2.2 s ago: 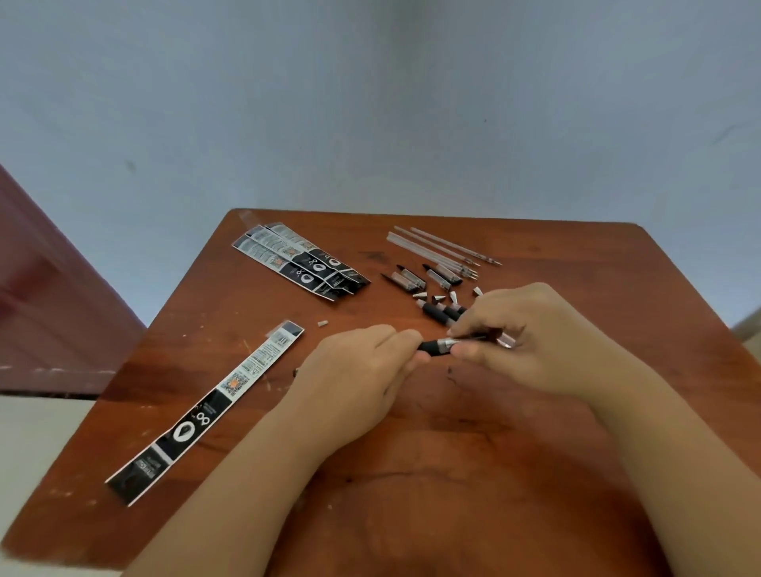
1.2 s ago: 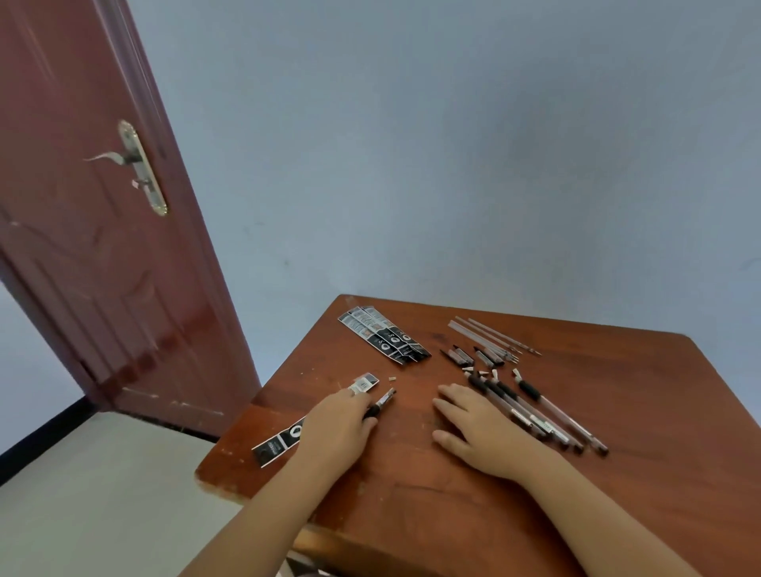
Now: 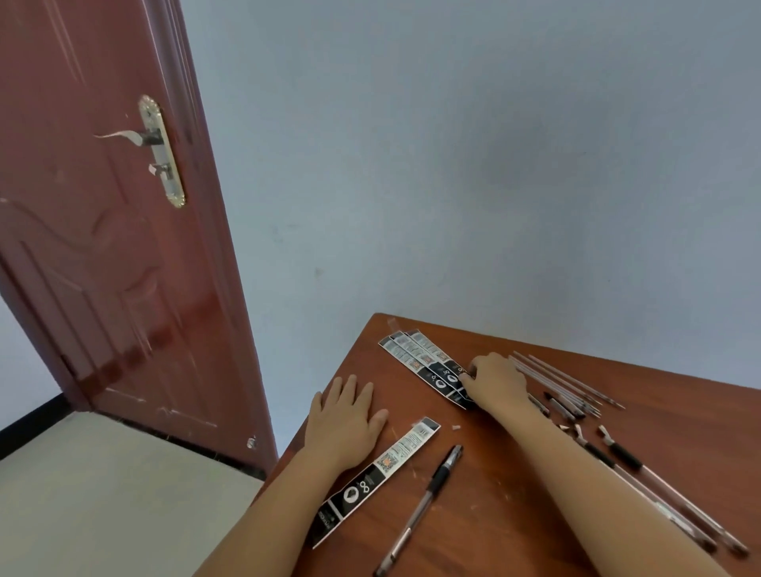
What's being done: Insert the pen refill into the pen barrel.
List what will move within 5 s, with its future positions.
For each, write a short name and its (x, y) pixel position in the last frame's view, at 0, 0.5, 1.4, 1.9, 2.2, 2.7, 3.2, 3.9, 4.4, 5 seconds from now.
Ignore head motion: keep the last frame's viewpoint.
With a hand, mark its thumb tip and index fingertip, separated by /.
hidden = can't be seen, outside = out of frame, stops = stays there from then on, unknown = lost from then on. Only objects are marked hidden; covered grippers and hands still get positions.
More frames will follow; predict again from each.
black and white refill packet: (442, 359) (440, 360) (559, 420) (633, 469) (584, 481) (577, 471) (591, 470) (586, 471) (576, 456) (595, 457)
left hand: (383, 403)/(370, 373) (383, 402)/(370, 372) (516, 365)/(519, 360) (651, 462)/(671, 461) (641, 493)/(647, 460) (644, 502)/(628, 483) (652, 501)/(645, 473) (640, 481)/(627, 451) (608, 469)/(607, 451) (629, 467)/(628, 455)
right hand: (461, 368)/(469, 369) (473, 371)/(468, 373) (588, 449)/(581, 447) (663, 443)/(669, 422) (659, 475)/(634, 464) (642, 481)/(625, 467) (652, 476)/(658, 478) (635, 474)/(664, 482) (681, 476)/(677, 483) (643, 455)/(636, 450)

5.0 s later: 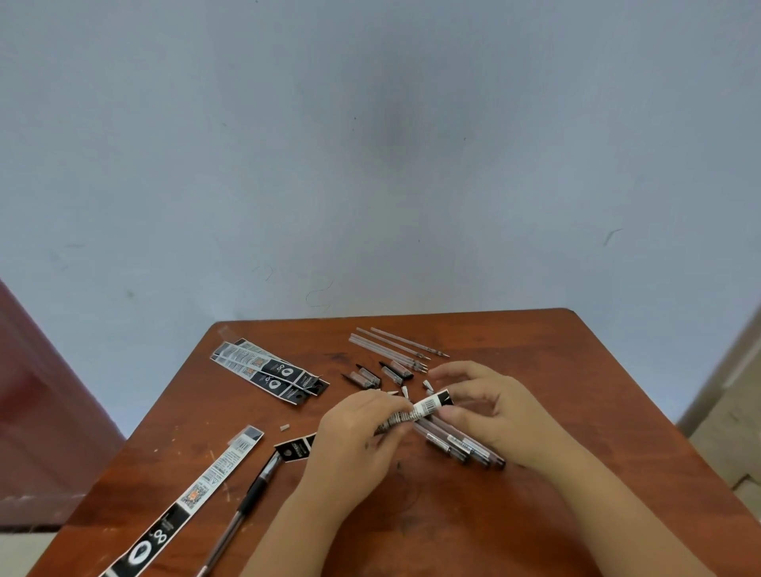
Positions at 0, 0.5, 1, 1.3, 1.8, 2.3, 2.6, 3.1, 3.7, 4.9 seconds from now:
black and white refill packet: (367, 427) (337, 422) (170, 502) (168, 521) stops
black ink refill: hidden (429, 388) (392, 392) (378, 417) (357, 446) (343, 469) (340, 470) (279, 442) (115, 539) (303, 463)
left hand: (414, 422)/(418, 410) (380, 396)/(383, 377) (226, 449)/(227, 426) (224, 450)/(223, 429) (407, 434)/(410, 435) (402, 466)/(402, 475) (400, 458)/(401, 458) (316, 400)/(331, 382) (183, 467)/(198, 451) (344, 421)/(353, 406)
right hand: (432, 405)/(418, 404) (475, 370)/(473, 375) (446, 383)/(452, 397) (429, 401)/(430, 414) (410, 423)/(410, 439) (394, 460)/(387, 454) (401, 461)/(399, 465) (386, 431)/(377, 425) (281, 416)/(286, 404) (399, 416)/(396, 399)

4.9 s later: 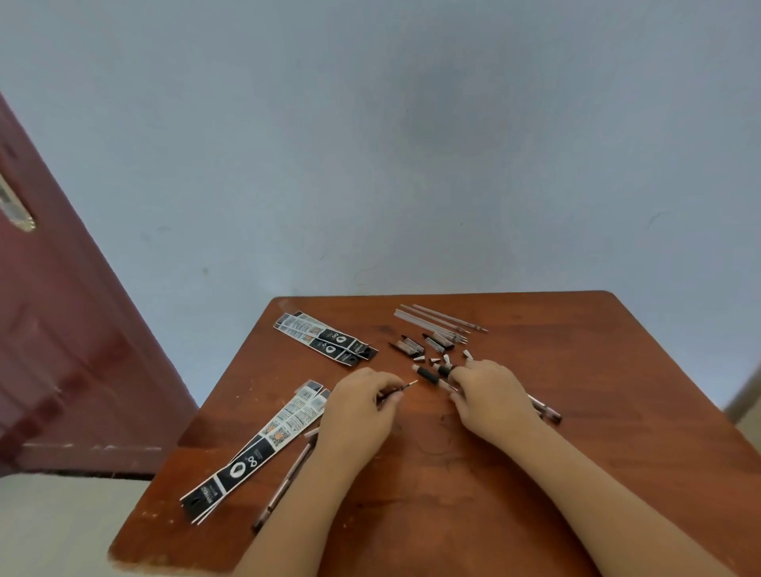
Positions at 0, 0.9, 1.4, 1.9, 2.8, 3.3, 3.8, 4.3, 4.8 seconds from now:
black ink refill: (364, 408) (375, 363) (373, 348) (377, 346) (424, 358) hidden hidden hidden hidden
clear pen barrel with black grip: (448, 387) (473, 376) (481, 384) (484, 383) (489, 388) (360, 361) (314, 386) (320, 393) (378, 380)
left hand: (398, 376)/(405, 365) (359, 332)/(358, 323) (338, 328)/(336, 328) (342, 327)/(339, 326) (431, 360)/(441, 354) (348, 311)/(359, 319) (340, 370)/(347, 363) (353, 401)/(349, 383) (414, 371)/(415, 369)
right hand: (444, 376)/(440, 363) (469, 372)/(454, 366) (457, 371)/(448, 359) (462, 369)/(452, 358) (447, 381)/(443, 375) (444, 375)/(433, 366) (408, 349)/(404, 339) (417, 339)/(398, 324) (456, 348)/(454, 349)

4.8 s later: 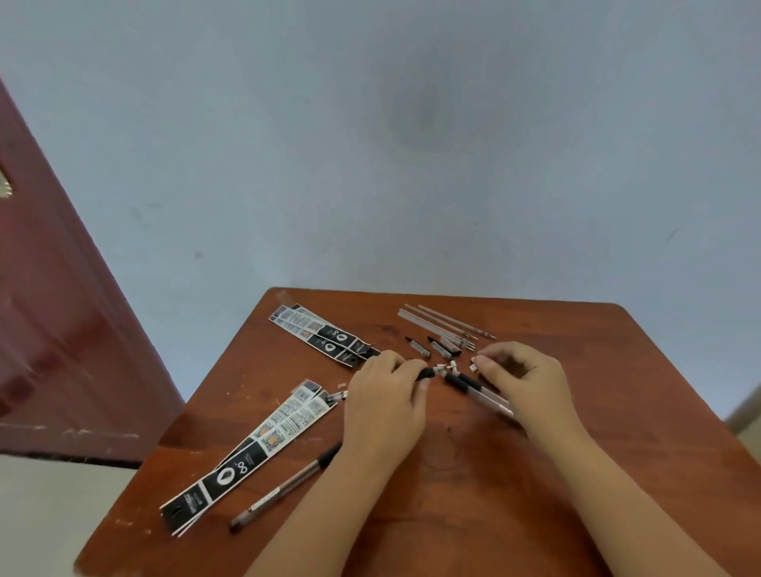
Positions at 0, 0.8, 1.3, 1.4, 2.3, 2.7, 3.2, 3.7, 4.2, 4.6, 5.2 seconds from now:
clear pen barrel with black grip: (383, 384) (388, 399) (395, 398) (394, 397) (390, 397) (393, 400) (363, 387) (338, 380) (384, 392) (395, 397) (407, 421)
silver pen tip cone: (474, 362) (447, 384) (454, 388) (448, 386) (446, 392) (448, 390) (411, 361) (385, 354) (440, 376) (450, 386) (465, 415)
clear pen cap with black clip: (404, 357) (404, 357) (404, 357) (404, 357) (404, 357) (404, 357) (404, 357) (394, 361) (475, 371) (473, 383) (477, 413)
left hand: (425, 379)/(425, 376) (424, 394)/(426, 387) (427, 392)/(427, 381) (423, 390)/(423, 380) (422, 393)/(424, 386) (424, 393)/(428, 386) (388, 380)/(394, 372) (366, 379)/(370, 368) (411, 385)/(415, 374) (423, 391)/(424, 380) (442, 417)/(440, 411)
right hand: (472, 357)/(472, 359) (449, 382)/(441, 375) (451, 362)/(452, 395) (448, 372)/(442, 370) (443, 383)/(435, 384) (446, 385)/(436, 386) (442, 374)/(430, 357) (390, 349)/(394, 343) (473, 378)/(471, 368) (478, 397)/(467, 385) (469, 423)/(457, 408)

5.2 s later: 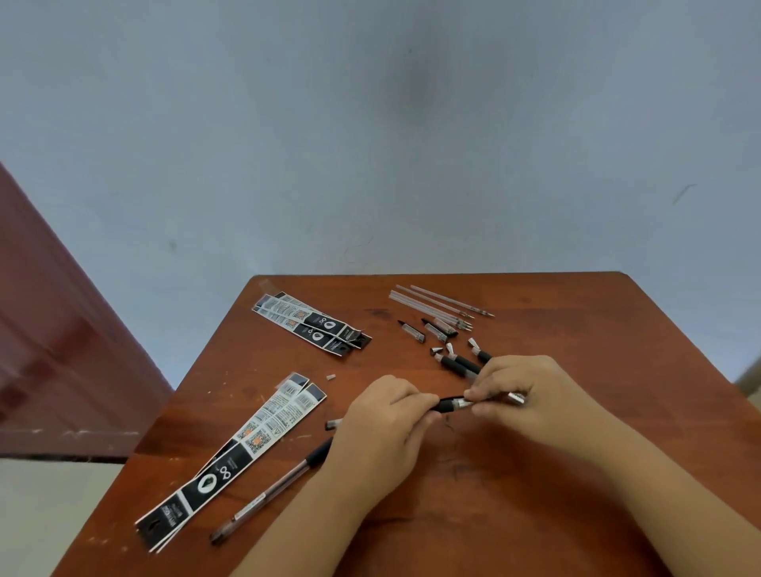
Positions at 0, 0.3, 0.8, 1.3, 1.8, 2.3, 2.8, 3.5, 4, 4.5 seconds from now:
black and white refill packet: (322, 320) (322, 320) (322, 320) (322, 320) (322, 320) (314, 314) (319, 301) (423, 347) (421, 403) (426, 395)
clear pen barrel with black grip: (398, 414) (398, 418) (332, 460) (299, 486) (292, 490) stops
clear pen cap with black clip: (474, 400) (472, 402) (385, 422) (354, 434) stops
left hand: (436, 407)/(435, 399) (433, 414)/(434, 407) (371, 446)/(368, 437) (335, 446)/(335, 413) (260, 391)/(249, 349) (247, 394)/(239, 358) (244, 381)/(235, 344) (424, 318)/(440, 305) (463, 377)/(466, 368) (473, 395)/(462, 368)
right hand: (466, 412)/(453, 397) (461, 413)/(451, 407) (427, 411)/(414, 364) (418, 426)/(406, 379) (355, 373)/(356, 359) (316, 313)/(335, 306) (327, 300)/(333, 296) (492, 321)/(487, 312) (510, 381)/(474, 374) (506, 363)/(491, 364)

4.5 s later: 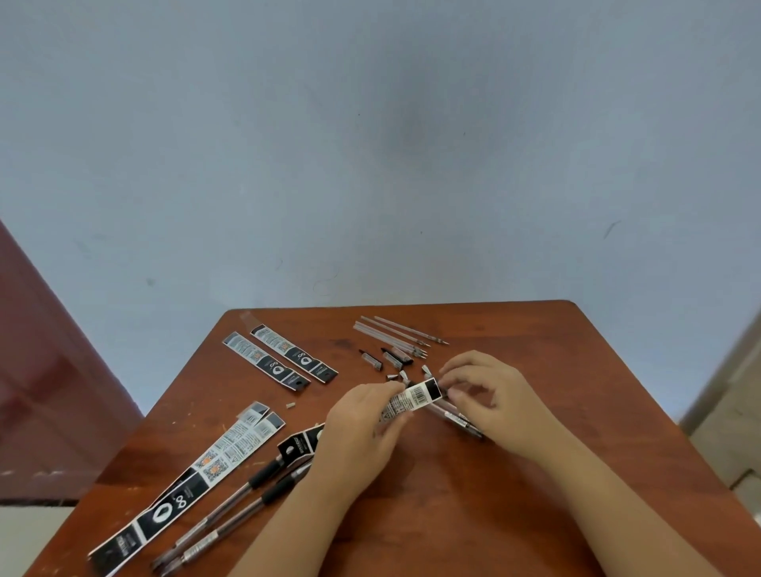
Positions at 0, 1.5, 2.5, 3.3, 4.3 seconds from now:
black and white refill packet: (365, 418) (232, 453) (184, 474) stops
black ink refill: hidden (414, 367) (367, 429) (314, 447) (198, 450)
left hand: (414, 417)/(406, 392) (289, 414)/(288, 389) (385, 427)/(395, 426) (341, 421)/(357, 407) (225, 464)/(236, 444)
right hand: (442, 386)/(431, 388) (465, 354)/(467, 366) (410, 409)/(399, 417) (422, 410)/(420, 411) (288, 400)/(292, 384)

